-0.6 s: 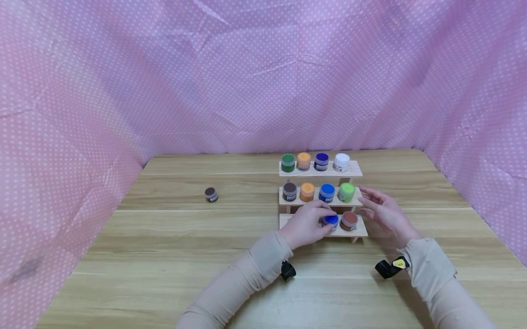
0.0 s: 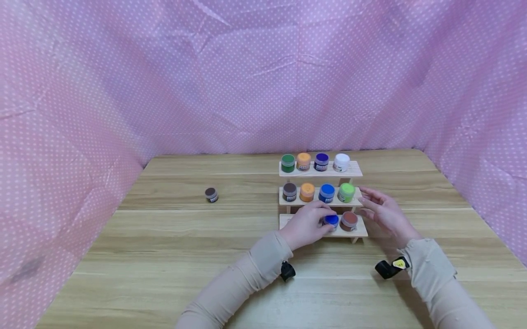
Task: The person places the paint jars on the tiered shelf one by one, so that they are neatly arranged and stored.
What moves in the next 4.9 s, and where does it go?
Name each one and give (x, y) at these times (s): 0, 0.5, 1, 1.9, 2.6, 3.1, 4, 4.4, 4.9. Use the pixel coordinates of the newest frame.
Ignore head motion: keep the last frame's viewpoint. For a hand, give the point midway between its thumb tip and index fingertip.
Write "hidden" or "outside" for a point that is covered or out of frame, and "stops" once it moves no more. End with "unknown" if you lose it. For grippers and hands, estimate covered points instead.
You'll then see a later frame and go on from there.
left hand: (335, 222) (331, 217) (322, 223) (280, 219) (246, 209) (227, 200) (211, 190) stops

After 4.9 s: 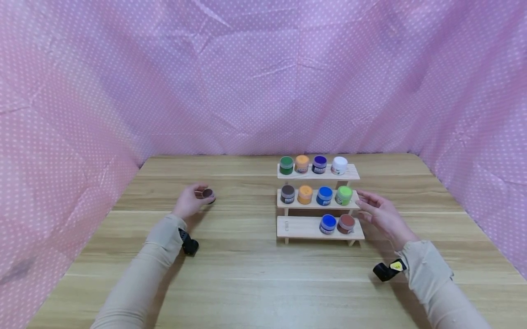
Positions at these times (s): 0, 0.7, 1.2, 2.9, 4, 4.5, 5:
dark brown paint jar: (208, 196) (210, 197) (210, 195) (226, 193) (260, 199) (281, 208) (296, 216)
left hand: (207, 194) (208, 196) (208, 194) (223, 192) (258, 199) (280, 209) (297, 217)

